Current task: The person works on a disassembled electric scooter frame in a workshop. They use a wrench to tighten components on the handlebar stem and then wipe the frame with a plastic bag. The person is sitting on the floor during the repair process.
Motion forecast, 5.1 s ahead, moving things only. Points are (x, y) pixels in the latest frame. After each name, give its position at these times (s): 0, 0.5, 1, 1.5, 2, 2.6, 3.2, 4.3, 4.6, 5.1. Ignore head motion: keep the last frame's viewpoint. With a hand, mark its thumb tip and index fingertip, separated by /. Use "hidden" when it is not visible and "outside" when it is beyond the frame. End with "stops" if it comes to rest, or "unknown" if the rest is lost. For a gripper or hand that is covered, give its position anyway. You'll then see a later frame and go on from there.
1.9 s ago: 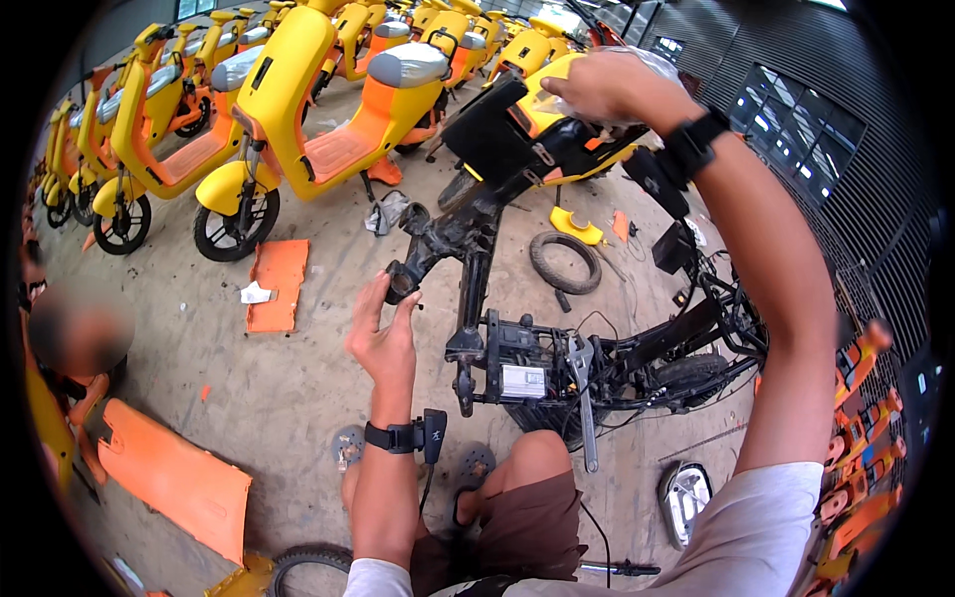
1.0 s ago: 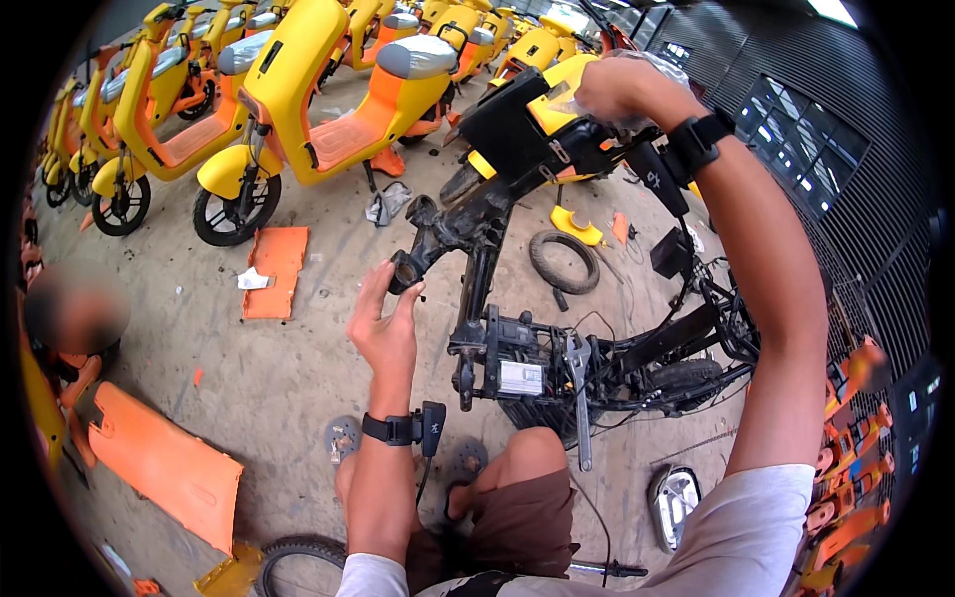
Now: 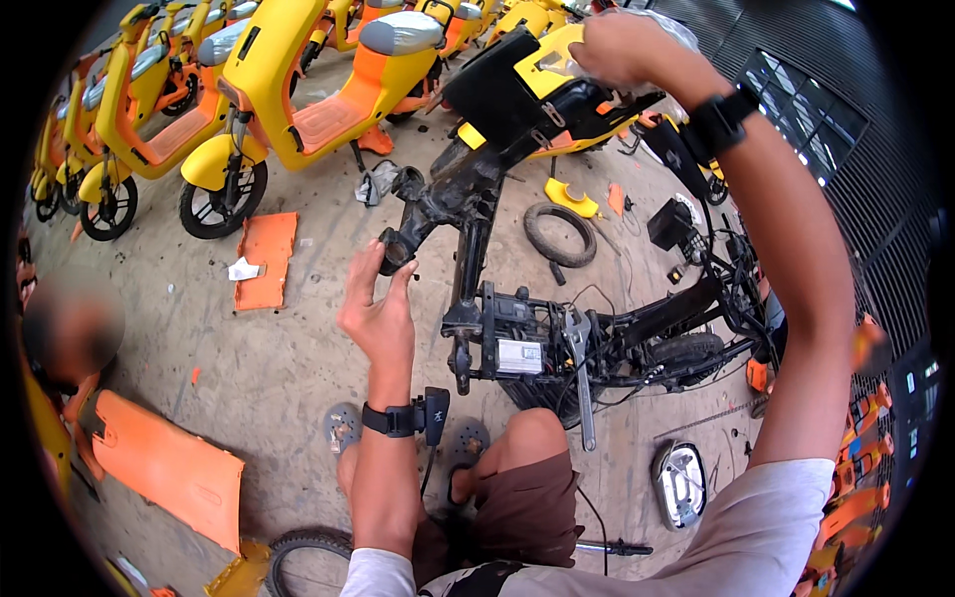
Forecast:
clear plastic bag: (654, 33) (654, 32) (758, 95) (599, 348) (581, 342) (609, 339) (723, 69) (640, 56) (615, 65) (615, 66)
right hand: (591, 56)/(610, 61) (578, 45)/(601, 51) (796, 102)/(779, 85) (629, 348)/(619, 327) (609, 333)/(589, 313) (652, 318)/(625, 304) (692, 69)/(698, 37) (602, 65)/(614, 55) (593, 57)/(612, 50) (592, 65)/(612, 64)

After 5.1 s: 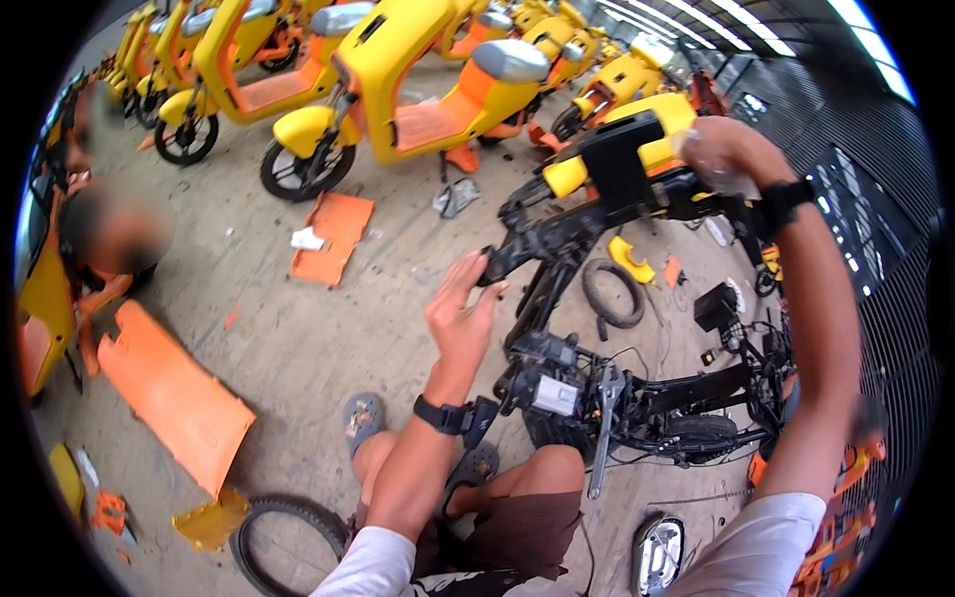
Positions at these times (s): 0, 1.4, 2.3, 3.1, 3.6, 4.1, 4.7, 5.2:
clear plastic bag: (712, 157) (717, 168) (713, 176) (667, 143) (667, 139) (724, 147) (715, 141) (706, 132)
left hand: (501, 284)/(483, 260) (504, 282)/(486, 257) (501, 282)/(483, 258) (488, 279)/(472, 254) (488, 279)/(473, 255) (489, 280)/(470, 252) (479, 280)/(461, 255) (470, 270)/(451, 248)
right hand: (694, 152)/(709, 153) (694, 158)/(705, 161) (692, 163)/(700, 160) (680, 147)/(690, 152) (681, 147)/(681, 147) (675, 152)/(689, 157) (668, 148)/(666, 145) (659, 147)/(661, 143)

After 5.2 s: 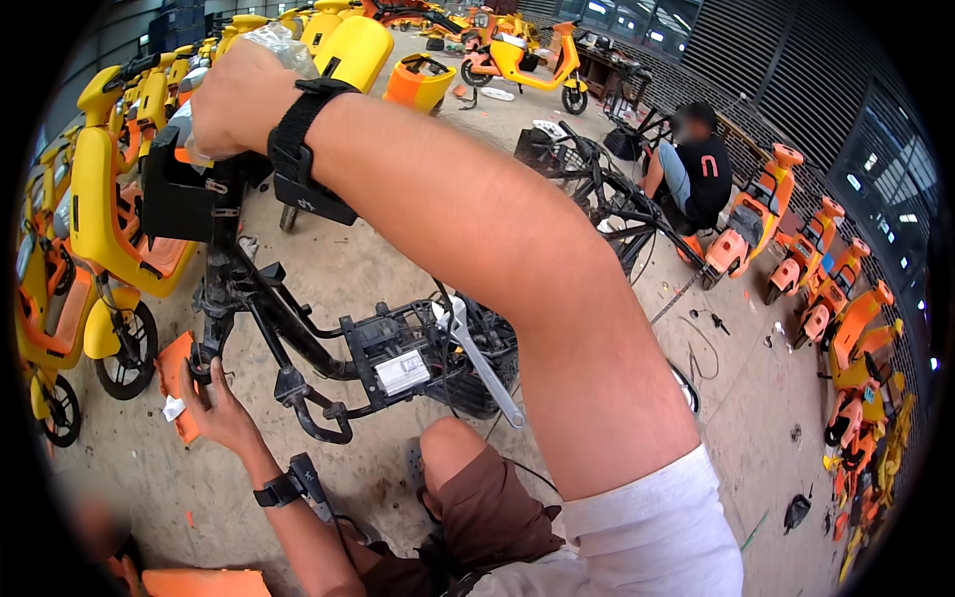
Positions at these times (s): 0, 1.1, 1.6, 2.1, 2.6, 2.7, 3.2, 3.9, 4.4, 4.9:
clear plastic bag: (261, 63) (227, 129) (241, 107) (261, 98) (270, 21) (280, 4) (267, 86) (267, 80) stops
left hand: (210, 367)/(187, 363) (184, 377)/(250, 377) (183, 368)/(241, 371) (244, 349)/(243, 373) (241, 342)/(241, 371) stops
right hand: (218, 134)/(231, 120) (243, 115)/(265, 102) (247, 110)/(274, 96) (245, 102)/(268, 86) (247, 18)/outside (256, 21)/outside (267, 94)/(275, 89) (259, 103)/(274, 95) (249, 111)/(267, 97) (249, 111)/(267, 101)

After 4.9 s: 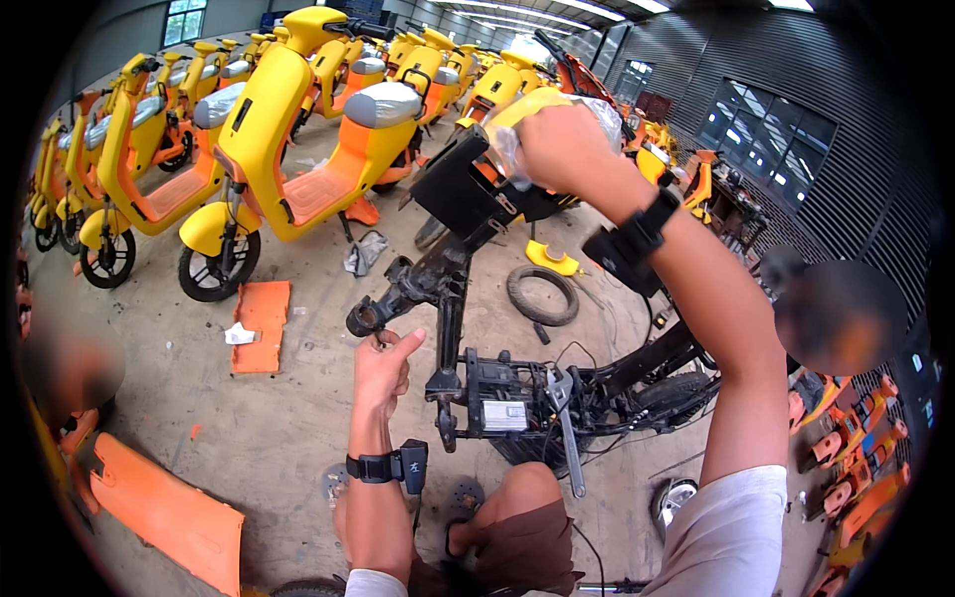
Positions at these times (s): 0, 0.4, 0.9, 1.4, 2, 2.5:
clear plastic bag: (552, 134) (574, 119) (585, 123) (581, 119) stops

